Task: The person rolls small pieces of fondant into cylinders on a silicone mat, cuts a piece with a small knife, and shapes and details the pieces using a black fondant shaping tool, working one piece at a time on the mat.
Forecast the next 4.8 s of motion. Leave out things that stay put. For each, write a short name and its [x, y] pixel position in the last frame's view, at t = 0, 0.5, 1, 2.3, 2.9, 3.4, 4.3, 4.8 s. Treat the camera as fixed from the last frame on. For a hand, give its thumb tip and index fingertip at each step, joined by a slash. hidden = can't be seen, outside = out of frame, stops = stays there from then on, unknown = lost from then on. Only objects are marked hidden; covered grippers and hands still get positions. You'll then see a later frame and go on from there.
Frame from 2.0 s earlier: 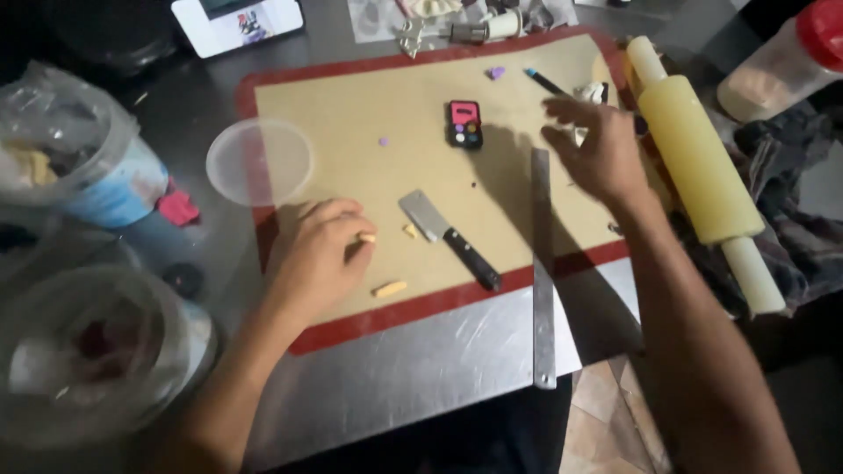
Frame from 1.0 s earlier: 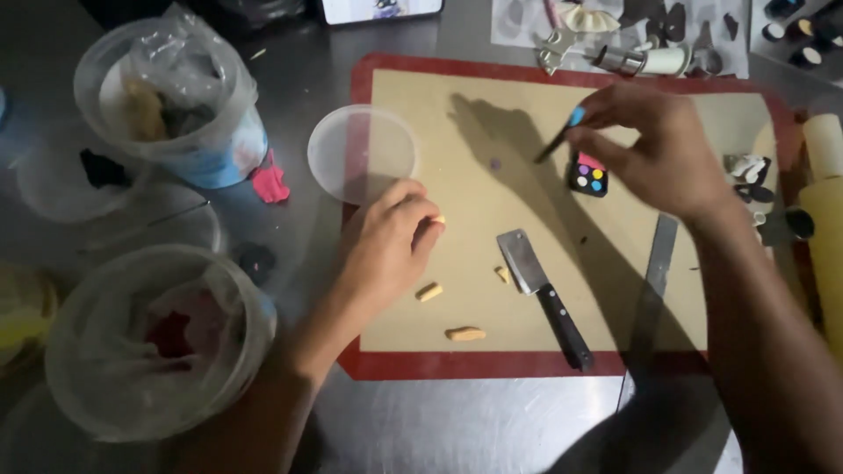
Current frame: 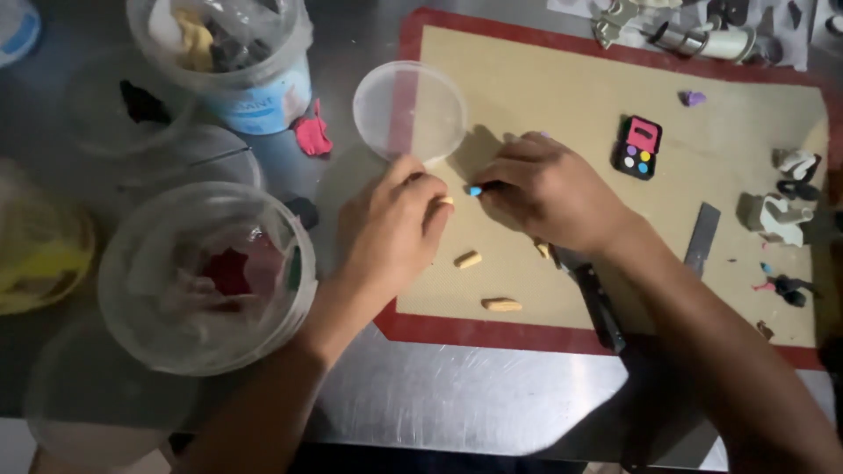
black stick with blue tip: [490, 187] [486, 195] [489, 197] [504, 185] [505, 187] stops
small tan fondant piece: [447, 200] [458, 201] [461, 203] [469, 201] [470, 203] [472, 203] [473, 205] [478, 206]
left hand: [448, 205]/[442, 197] [460, 208]/[452, 197] [463, 212]/[453, 199] [464, 208]/[463, 199] stops
right hand: [489, 205]/[480, 184] [478, 216]/[470, 192] [492, 215]/[479, 191] [527, 199]/[521, 180] [526, 204]/[519, 183] [515, 210]/[509, 189] [512, 212]/[502, 190] [501, 216]/[499, 196]

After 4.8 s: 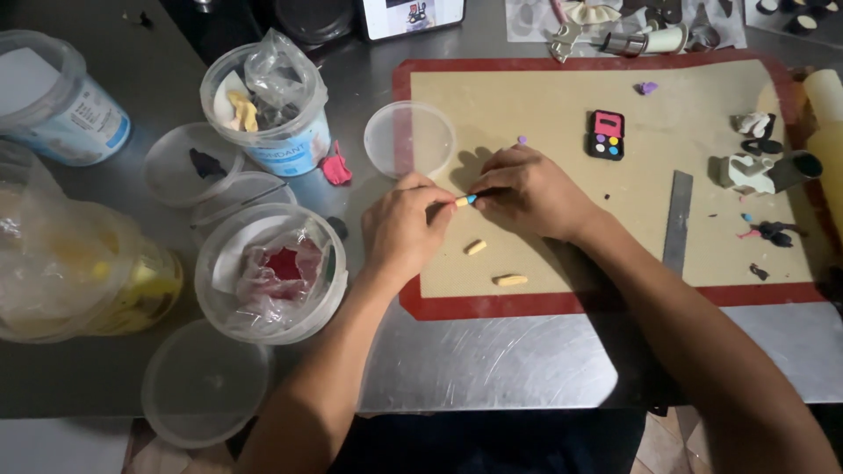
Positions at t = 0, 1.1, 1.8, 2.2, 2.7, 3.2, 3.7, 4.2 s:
black stick with blue tip: [490, 194] [498, 189] [498, 189] [498, 189] [498, 189] [483, 205] [489, 219] [504, 226]
small cleaver knife with black handle: [575, 245] [575, 245] [575, 245] [575, 245] [660, 240] [665, 265] [563, 247] [535, 227]
left hand: [453, 206]/[451, 202] [444, 200]/[433, 188] [458, 208]/[450, 186] [465, 216]/[457, 183] [467, 196]/[505, 176] [483, 207]/[491, 200] [505, 224]/[506, 206] [498, 227]/[497, 215]
right hand: [482, 209]/[477, 192] [427, 51]/[424, 6] [490, 116]/[481, 79] [581, 254]/[580, 193] [670, 264]/[687, 196] [676, 267]/[671, 254] [556, 246]/[568, 190] [532, 236]/[538, 181]

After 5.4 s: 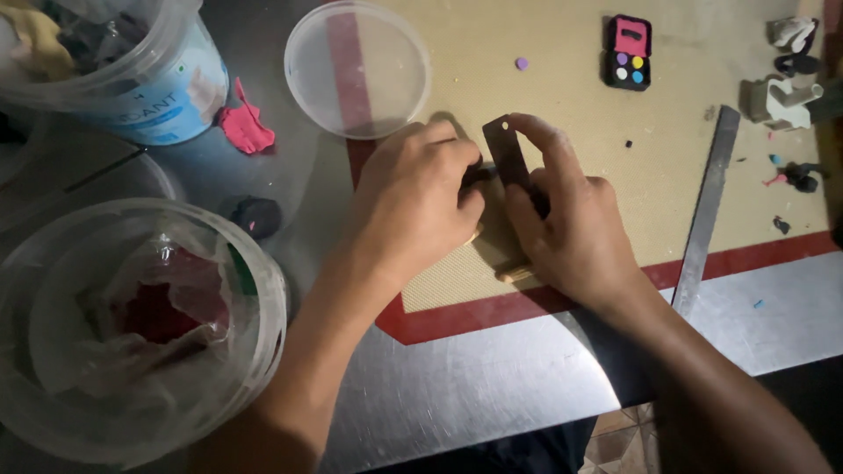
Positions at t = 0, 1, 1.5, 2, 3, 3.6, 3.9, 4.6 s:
black stick with blue tip: [476, 174] [478, 164] [476, 162] [477, 152] hidden [458, 161] [441, 177] [439, 183]
small cleaver knife with black handle: [520, 182] [507, 161] [508, 167] [501, 157] [483, 142] [543, 171] [552, 203] hidden
left hand: [478, 187]/[470, 171] [466, 181]/[462, 163] [459, 179]/[460, 158] [453, 171]/[454, 158] [442, 164]/[445, 158] [470, 171]/[465, 157] [472, 183]/[471, 166] [446, 191]/[454, 174]
right hand: [516, 193]/[521, 115] [504, 173]/[507, 94] [507, 180]/[506, 102] [499, 169]/[496, 91] [482, 157]/[464, 97] [541, 178]/[541, 110] [544, 227]/[540, 143] [483, 206]/[486, 181]

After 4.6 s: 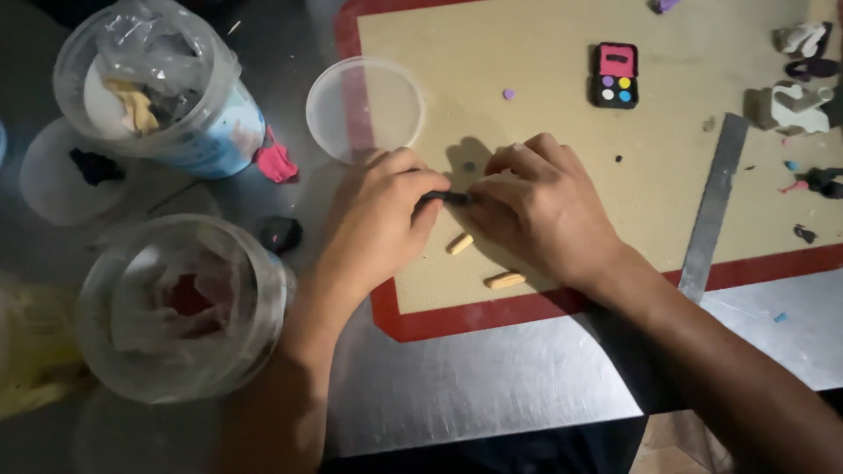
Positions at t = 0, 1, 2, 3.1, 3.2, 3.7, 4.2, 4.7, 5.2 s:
black stick with blue tip: [443, 198] [447, 183] [445, 200] [455, 202] [454, 202] [446, 191] [437, 179] [421, 188] [425, 188]
small cleaver knife with black handle: hidden hidden [529, 221] [488, 218] [486, 219] [495, 218] [523, 229] [513, 245] [513, 245]
left hand: [439, 203]/[446, 188] [438, 183]/[441, 173] [454, 205]/[454, 186] [451, 208]/[460, 190] [448, 210]/[460, 189] [455, 206]/[465, 194] [430, 182]/[437, 171] [398, 160]/[408, 151] [424, 200]/[424, 180]
right hand: [474, 215]/[474, 193] [486, 204]/[468, 172] [538, 232]/[536, 195] [478, 230]/[478, 192] [479, 233]/[479, 191] [495, 229]/[490, 188] [536, 231]/[534, 187] [405, 277]/[384, 255] [482, 198]/[487, 184]

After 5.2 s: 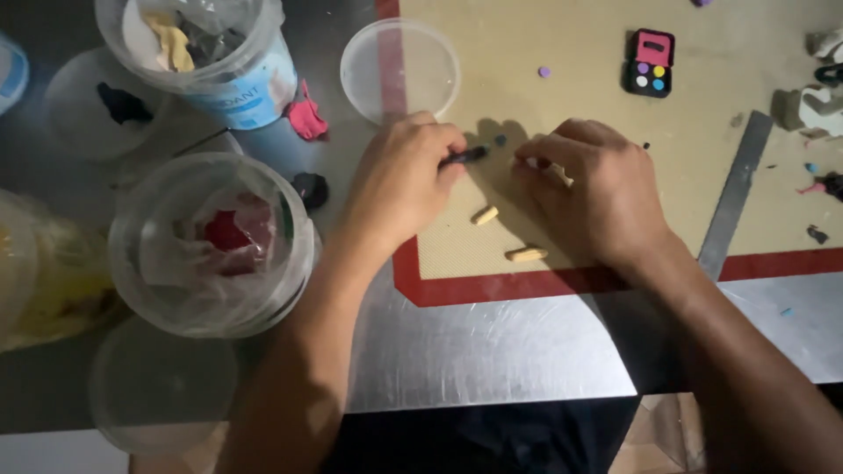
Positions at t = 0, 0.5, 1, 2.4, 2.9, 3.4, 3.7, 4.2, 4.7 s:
black stick with blue tip: [462, 157] [463, 172] [463, 174] [468, 174] [466, 174] [464, 176] [465, 175] [464, 174] [476, 176]
left hand: [461, 169]/[462, 149] [461, 178]/[464, 163] [461, 181]/[464, 165] [467, 181]/[471, 163] [471, 184]/[473, 162] [471, 184]/[473, 165] [470, 182]/[473, 168] [466, 181]/[474, 167] [490, 185]/[495, 170]
right hand: [520, 170]/[526, 156] [502, 186]/[508, 169] [510, 180]/[516, 159] [539, 165]/[539, 151] [504, 189]/[504, 168] [497, 189]/[502, 169] [496, 191]/[501, 172] [500, 182]/[505, 167] [521, 187]/[517, 169]

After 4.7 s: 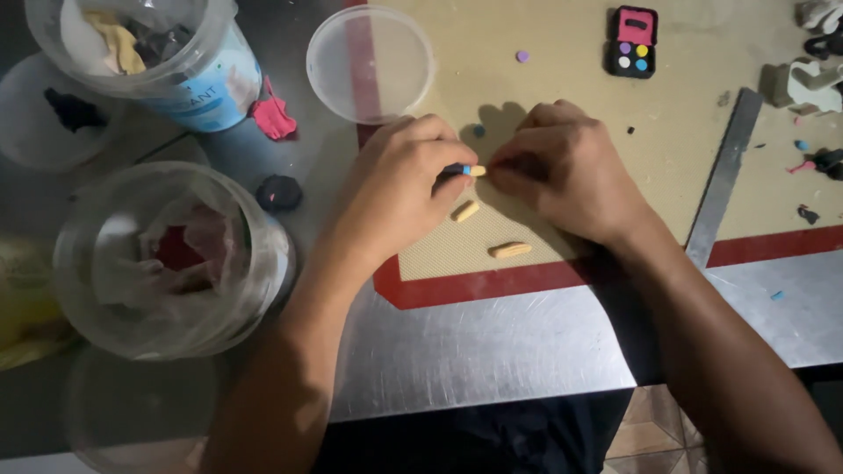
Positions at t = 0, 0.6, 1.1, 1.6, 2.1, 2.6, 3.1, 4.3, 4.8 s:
left hand: [468, 179]/[472, 163] [467, 178]/[468, 161] [456, 177]/[459, 162] [444, 176]/[446, 160] [444, 174]/[447, 159] stops
right hand: [502, 179]/[497, 161] [494, 182]/[495, 164] [489, 182]/[491, 166] [490, 182]/[491, 161] [491, 177]/[493, 159] [496, 177]/[496, 156] [493, 178]/[495, 158] outside outside

